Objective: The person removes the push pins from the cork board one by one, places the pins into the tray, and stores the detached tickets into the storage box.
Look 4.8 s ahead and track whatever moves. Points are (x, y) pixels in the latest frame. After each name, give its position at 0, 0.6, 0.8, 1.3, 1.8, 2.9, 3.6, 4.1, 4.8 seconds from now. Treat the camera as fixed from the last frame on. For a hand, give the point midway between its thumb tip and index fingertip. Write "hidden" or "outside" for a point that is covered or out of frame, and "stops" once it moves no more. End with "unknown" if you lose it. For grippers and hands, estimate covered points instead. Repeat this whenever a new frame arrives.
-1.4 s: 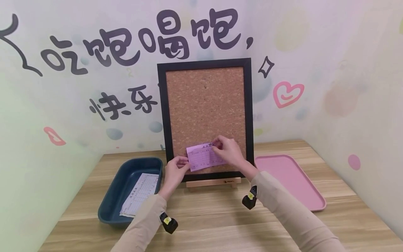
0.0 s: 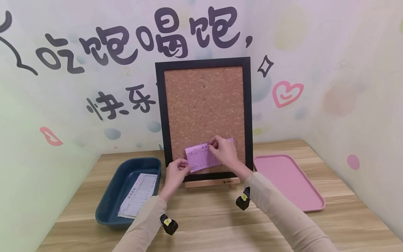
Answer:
pink paper ticket: (210, 155) (210, 155) (210, 155) (210, 154) (210, 155) (210, 156) (201, 152) (175, 154) (142, 164)
small push pin: (209, 145) (208, 145) (208, 145) (208, 145) (209, 145) (207, 147) (219, 147) (238, 152) (261, 160)
left hand: (189, 165) (190, 166) (190, 166) (190, 166) (190, 166) (189, 166) (181, 165) (154, 169) (124, 184)
right hand: (209, 145) (209, 145) (209, 145) (209, 145) (209, 145) (207, 148) (217, 149) (236, 154) (261, 163)

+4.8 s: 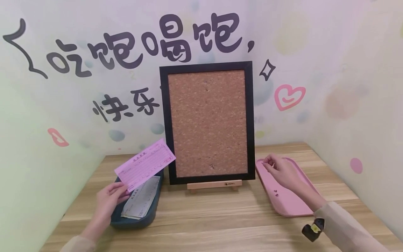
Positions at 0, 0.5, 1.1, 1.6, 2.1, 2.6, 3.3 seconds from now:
pink paper ticket: (145, 165) (136, 172) (133, 179) (133, 181) (135, 188) (137, 191) (142, 195)
small push pin: (263, 162) (275, 174) (278, 183) (280, 188) (279, 189) (280, 191) (279, 196)
left hand: (127, 184) (118, 191) (116, 193) (115, 195) (122, 198) (123, 200) (124, 202)
right hand: (263, 165) (274, 174) (279, 183) (280, 188) (279, 190) (280, 191) (279, 196)

